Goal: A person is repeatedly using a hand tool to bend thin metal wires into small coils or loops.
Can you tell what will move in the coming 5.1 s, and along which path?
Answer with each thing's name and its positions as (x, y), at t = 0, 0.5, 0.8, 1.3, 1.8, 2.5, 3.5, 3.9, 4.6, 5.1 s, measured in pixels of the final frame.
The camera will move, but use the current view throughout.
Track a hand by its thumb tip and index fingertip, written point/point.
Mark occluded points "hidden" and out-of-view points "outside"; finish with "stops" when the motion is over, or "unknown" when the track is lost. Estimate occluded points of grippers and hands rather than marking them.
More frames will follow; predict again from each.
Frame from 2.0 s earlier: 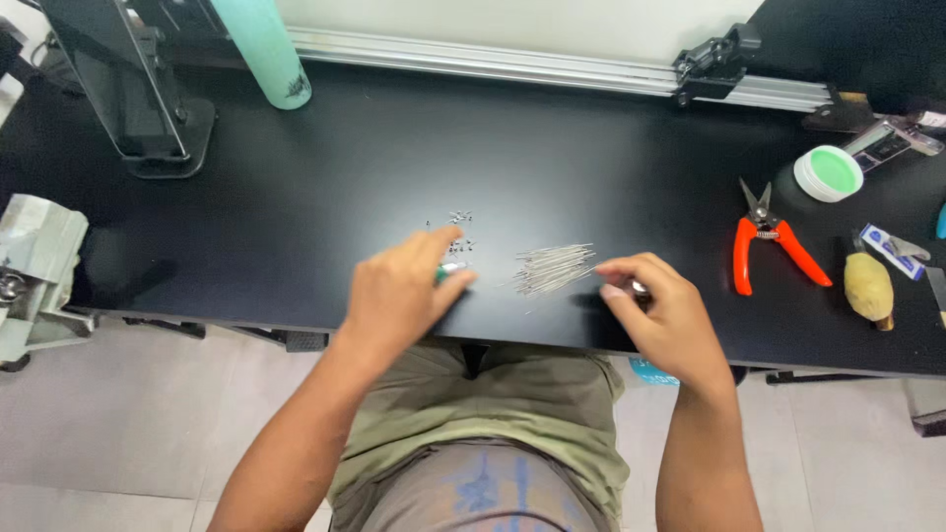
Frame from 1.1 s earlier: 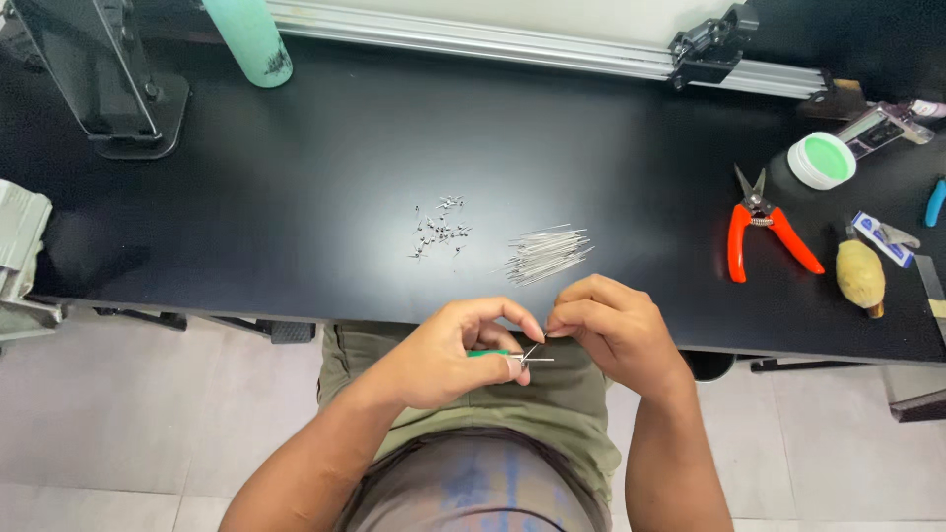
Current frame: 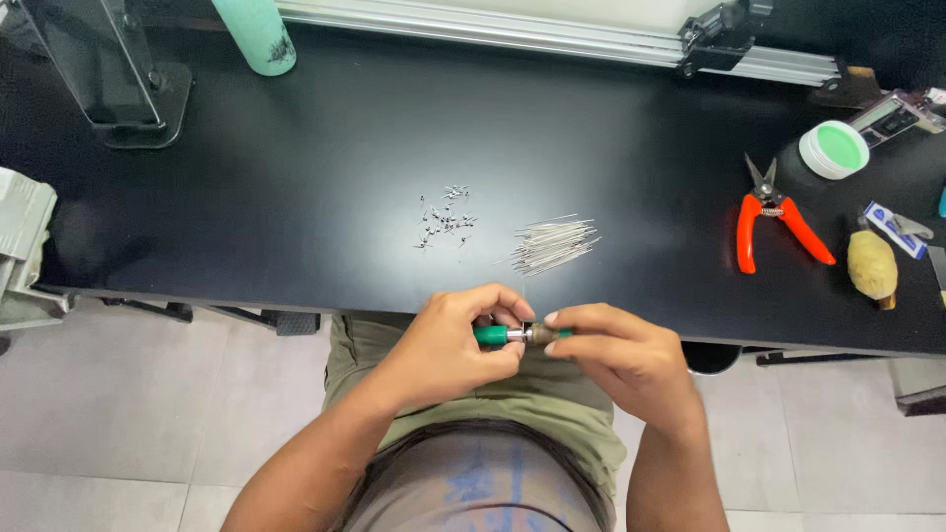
green-handled coiling mandrel: (498, 335) (512, 340) (512, 336) (513, 338) (507, 333) (418, 235) (494, 333) (504, 345) (499, 325) (498, 336)
metal winding cap with green handle: (547, 334) (548, 340) (551, 338) (547, 334) (547, 334) hidden (632, 265) (614, 284) (573, 327) (546, 338)
thin metal wire: hidden hidden hidden hidden hidden hidden hidden (543, 333) (521, 315) (529, 315)
left hand: (516, 346)/(524, 318) (502, 339)/(525, 329) (515, 332)/(542, 301) (503, 325)/(521, 324) (510, 341)/(537, 296) (451, 231)/(427, 198) (513, 336)/(527, 324) (523, 358)/(545, 333) (517, 335)/(520, 311) (516, 349)/(523, 326)
right hand: (568, 345)/(554, 353) (560, 312)/(567, 361) (565, 314)/(570, 364) (565, 311)/(548, 321) (553, 318)/(540, 345) (561, 256)/(558, 243) (585, 250)/(586, 257) (558, 304)/(560, 314) (569, 338)/(569, 324) (561, 343)/(548, 356)

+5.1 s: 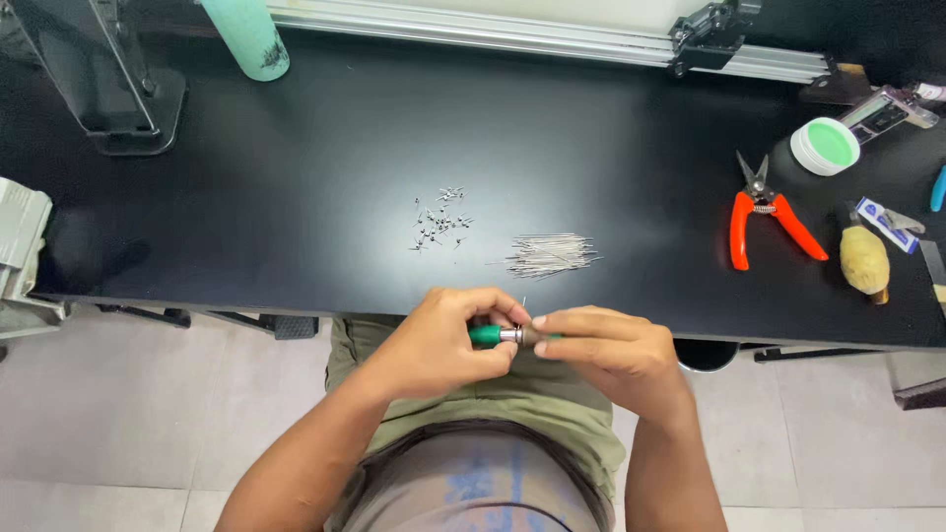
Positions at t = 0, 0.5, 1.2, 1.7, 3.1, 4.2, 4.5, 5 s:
green-handled coiling mandrel: (492, 335) (498, 333) (499, 337) (502, 339) (474, 326) (498, 327) (500, 339) (502, 336)
metal winding cap with green handle: (540, 337) (532, 330) (538, 335) (541, 340) hidden (569, 327) (547, 340) (537, 334)
thin metal wire: (523, 315) (511, 337) (517, 337) (523, 339) hidden hidden hidden hidden
thin metal wire: hidden hidden hidden hidden hidden (521, 314) (530, 320) (517, 344)
left hand: (510, 349)/(517, 326) (498, 337)/(507, 332) (499, 345)/(519, 332) (504, 343)/(538, 295) (501, 331)/(516, 317) (515, 337)/(522, 309) (517, 349)/(528, 329) (500, 342)/(512, 330)
right hand: (554, 342)/(542, 356) (544, 349)/(531, 326) (551, 318)/(539, 331) (545, 316)/(543, 363) (574, 251)/(568, 264) (566, 337)/(565, 324) (559, 348)/(552, 359) (544, 350)/(540, 338)

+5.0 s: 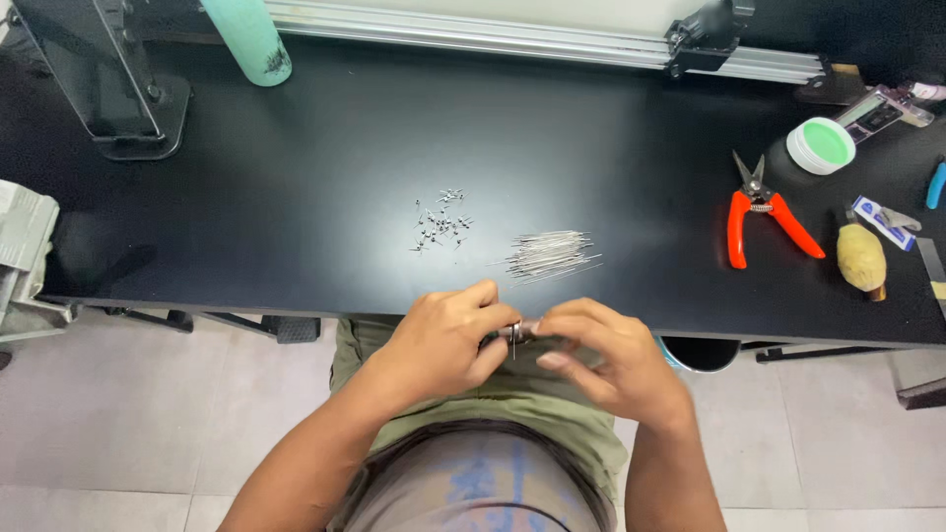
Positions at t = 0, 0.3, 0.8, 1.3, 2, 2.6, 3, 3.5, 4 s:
green-handled coiling mandrel: (500, 334) (503, 337) (502, 337) (507, 338) (421, 247) (504, 337) (505, 349) (499, 328) (506, 339)
metal winding cap with green handle: (534, 331) (540, 337) (541, 334) (547, 341) hidden hidden hidden (572, 330) (553, 341)
thin metal wire: hidden hidden hidden hidden hidden (551, 318) (539, 342) (522, 317) (531, 363)
left hand: (498, 340)/(510, 328) (501, 343)/(522, 326) (500, 343)/(519, 332) (505, 344)/(540, 302) (457, 248)/(434, 219) (513, 342)/(529, 322) (525, 361)/(548, 340) (522, 340)/(524, 314) (520, 356)/(523, 318)
right hand: (541, 347)/(537, 335) (553, 312)/(551, 346) (537, 356)/(530, 332) (551, 315)/(543, 364) (572, 258)/(569, 259) (570, 291)/(570, 303) (563, 305)/(559, 319) (567, 341)/(565, 324) (562, 346)/(559, 338)

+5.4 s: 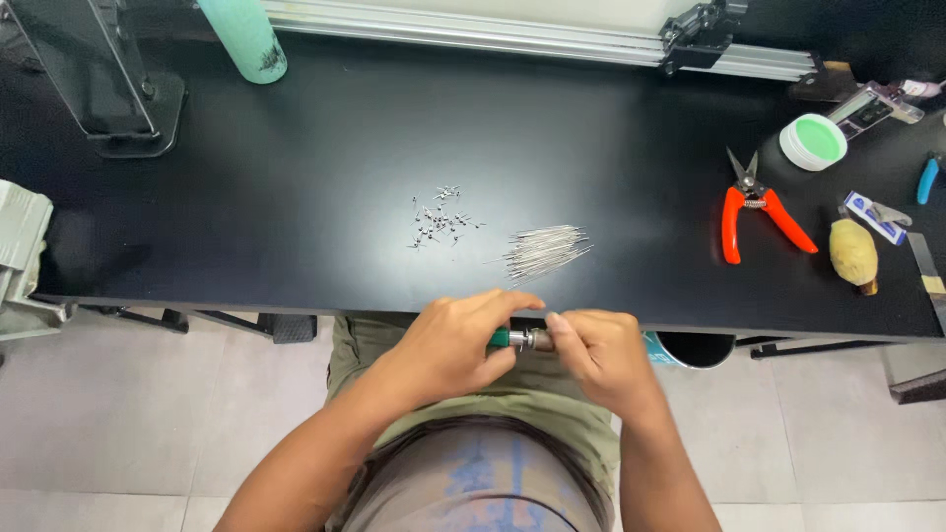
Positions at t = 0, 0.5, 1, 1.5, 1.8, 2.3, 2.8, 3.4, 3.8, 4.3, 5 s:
green-handled coiling mandrel: (506, 338) (473, 293) (442, 290) (464, 314) (505, 340) (492, 323) (493, 327) (504, 326) (506, 329) (506, 328) (450, 268)
metal winding cap with green handle: (542, 340) (607, 273) hidden hidden hidden (565, 313) (540, 325) (540, 323) (539, 323) (543, 326) (621, 257)
thin metal wire: hidden hidden hidden hidden (534, 330) (512, 310) (519, 319) (516, 335) (515, 333) (521, 329) hidden
left hand: (507, 347)/(541, 304) (489, 311)/(497, 232) (469, 290)/(474, 258) (490, 316)/(501, 298) (514, 346)/(535, 321) (508, 334)/(520, 307) (509, 339)/(517, 312) (500, 329)/(509, 325) (495, 320)/(513, 316) (501, 325)/(522, 317) (473, 275)/(471, 213)
right hand: (550, 318)/(569, 362) (593, 286)/(588, 250) (567, 245)/(564, 248) (562, 243)/(559, 254) (554, 299)/(552, 314) (566, 328)/(557, 294) (561, 333)/(548, 341) (550, 327)/(540, 311) (550, 317)/(539, 312) (545, 331)/(539, 321) (593, 265)/(586, 234)

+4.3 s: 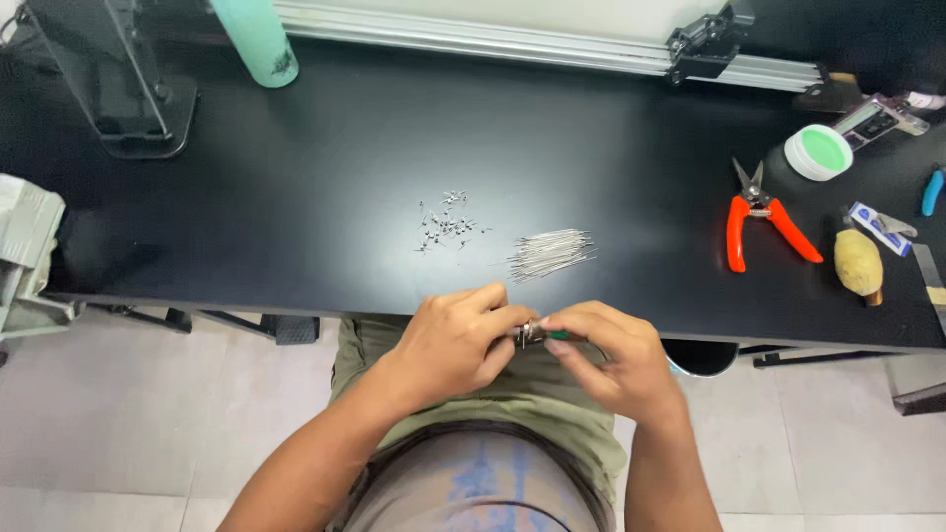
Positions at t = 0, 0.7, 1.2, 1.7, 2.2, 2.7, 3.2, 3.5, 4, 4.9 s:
green-handled coiling mandrel: (510, 334) (456, 273) (463, 305) (504, 347) (498, 322) (502, 336) (497, 338) (500, 337) (501, 340) (414, 256)
metal winding cap with green handle: (547, 332) (625, 266) (608, 283) (589, 302) (568, 323) (548, 339) (540, 337) (537, 334) (546, 339) hidden
thin metal wire: hidden hidden hidden (539, 338) (519, 310) (527, 361) (513, 344) (515, 343) (522, 343) hidden
left hand: (506, 331)/(526, 324) (478, 281)/(478, 220) (489, 305)/(499, 281) (524, 358)/(545, 336) (518, 336)/(519, 308) (513, 352)/(521, 320) (499, 345)/(518, 324) (500, 345)/(515, 333) (503, 348)/(529, 324) (444, 252)/(435, 225)
right hand: (549, 338)/(544, 328) (597, 273)/(591, 242) (571, 249)/(567, 254) (571, 300)/(559, 316) (568, 336)/(565, 317) (554, 347)/(552, 343) (543, 346)/(531, 336) (547, 336)/(539, 323) (541, 346)/(533, 336) (561, 257)/(563, 262)

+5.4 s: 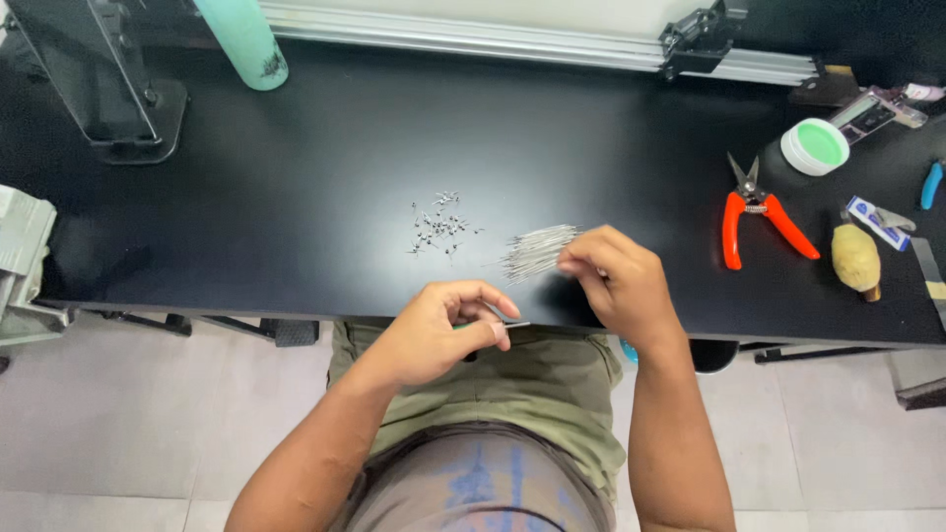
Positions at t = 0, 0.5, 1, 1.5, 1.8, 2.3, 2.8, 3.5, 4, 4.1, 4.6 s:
green-handled coiling mandrel: (482, 325) (494, 348) (494, 328) (502, 333) (495, 336) (500, 339) (500, 337) (415, 256) (500, 339) (498, 341) (490, 333)
metal winding cap with green handle: hidden hidden (557, 326) (546, 335) (538, 336) (537, 339) (539, 342) hidden hidden hidden (572, 325)
thin metal wire: hidden (531, 337) (515, 317) (521, 318) (511, 351) (518, 339) (521, 339) hidden hidden hidden hidden
thin metal wire: hidden hidden hidden hidden hidden hidden hidden hidden (534, 327) (532, 331) (511, 317)
left hand: (500, 330)/(516, 315) (513, 358)/(534, 337) (511, 340)/(515, 310) (513, 360)/(523, 304) (498, 345)/(525, 311) (497, 344)/(528, 315) (504, 342)/(531, 298) (448, 259)/(432, 223) (507, 346)/(526, 322) (511, 349)/(532, 324) (508, 345)/(519, 311)
right hand: (560, 259)/(561, 263) (550, 305)/(549, 314) (555, 334)/(552, 326) (557, 307)/(563, 367) (540, 343)/(535, 330) (547, 321)/(543, 360) (543, 316)/(545, 368) (555, 256)/(555, 259) (553, 294)/(553, 308) (552, 300)/(549, 314) (566, 339)/(560, 308)

